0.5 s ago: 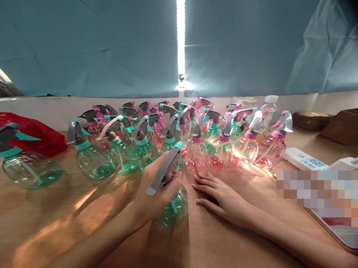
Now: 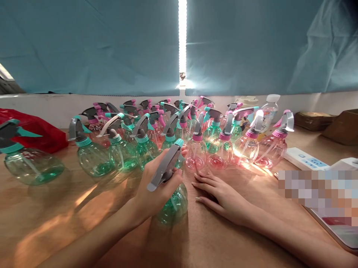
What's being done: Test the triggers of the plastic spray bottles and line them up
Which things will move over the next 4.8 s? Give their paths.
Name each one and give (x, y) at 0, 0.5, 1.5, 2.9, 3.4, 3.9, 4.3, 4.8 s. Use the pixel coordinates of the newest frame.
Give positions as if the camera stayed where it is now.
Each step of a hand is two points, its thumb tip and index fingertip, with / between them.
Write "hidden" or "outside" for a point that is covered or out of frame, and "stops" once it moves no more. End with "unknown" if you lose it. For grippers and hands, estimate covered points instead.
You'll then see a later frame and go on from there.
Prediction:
left hand: (179, 169)/(184, 162) (181, 170)/(188, 155) (178, 175)/(181, 173) (180, 169)/(187, 155) (179, 169)/(183, 161) (179, 168)/(185, 155) (180, 168)/(185, 159) (178, 171)/(180, 167)

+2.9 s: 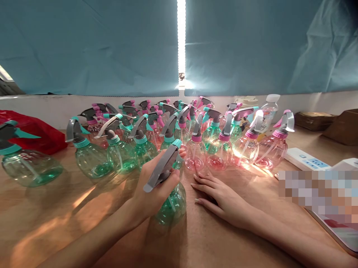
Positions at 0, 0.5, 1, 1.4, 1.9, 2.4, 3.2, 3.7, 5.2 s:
left hand: (178, 170)/(186, 156) (178, 170)/(182, 162) (177, 170)/(183, 156) (178, 170)/(183, 160) (176, 172)/(179, 169) (179, 171)/(184, 159) (178, 175)/(184, 155) stops

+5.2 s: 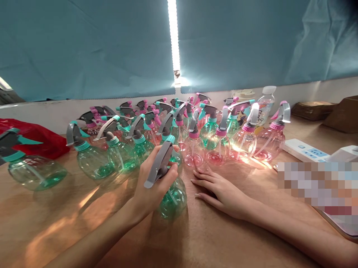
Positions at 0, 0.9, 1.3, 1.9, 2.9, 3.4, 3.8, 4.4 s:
green spray bottle with grey and teal trigger: (170, 187) (170, 189) (170, 189) (168, 191) (59, 228) (46, 189) (61, 174) (67, 168)
green spray bottle with grey and teal trigger: (92, 156) (92, 156) (92, 156) (92, 156) (92, 156) (92, 156) (92, 163) (94, 166)
left hand: (176, 164)/(178, 152) (175, 166)/(177, 162) (176, 165)/(179, 157) (183, 167)/(180, 152) (64, 222)/(63, 212) (49, 182)/(45, 178) (65, 169)/(57, 160) (68, 163)/(59, 154)
right hand: (198, 197)/(191, 182) (198, 196)/(191, 182) (198, 197)/(191, 182) (198, 198)/(192, 183) (109, 224)/(118, 205) (75, 173)/(99, 157) (80, 166)/(96, 155) (80, 169)/(97, 157)

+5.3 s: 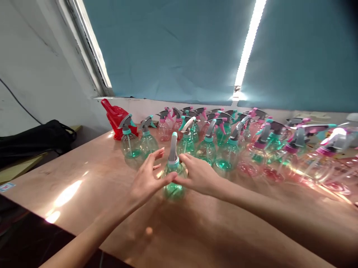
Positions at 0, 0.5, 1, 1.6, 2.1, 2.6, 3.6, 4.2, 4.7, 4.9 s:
green spray bottle with grey and teal trigger: (175, 173) (225, 196) (247, 184) (252, 179) (255, 177) (251, 178) (249, 174) stops
left hand: (175, 172)/(165, 150) (233, 175)/(234, 157) (256, 167)/(264, 158) (259, 164)/(268, 155) (262, 164)/(267, 157) (259, 166)/(265, 160) (252, 161)/(258, 149) (255, 159)/(258, 146) (254, 160)/(257, 145) (256, 160)/(258, 148)
right hand: (170, 176)/(177, 166) (220, 210)/(223, 189) (257, 203)/(247, 186) (252, 196)/(239, 182) stops

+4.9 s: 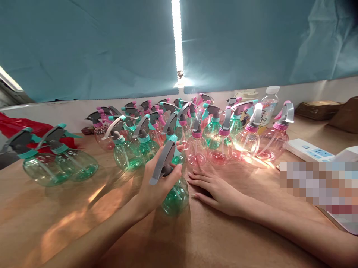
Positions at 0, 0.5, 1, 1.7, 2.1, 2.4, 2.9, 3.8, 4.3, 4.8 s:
left hand: (180, 164)/(183, 148) (180, 163)/(183, 147) (180, 162)/(182, 149) (179, 163)/(184, 149) (179, 165)/(183, 151) (180, 167)/(185, 153) (176, 170)/(181, 166) (178, 166)/(177, 167) (179, 166)/(184, 153) (179, 166)/(182, 157)

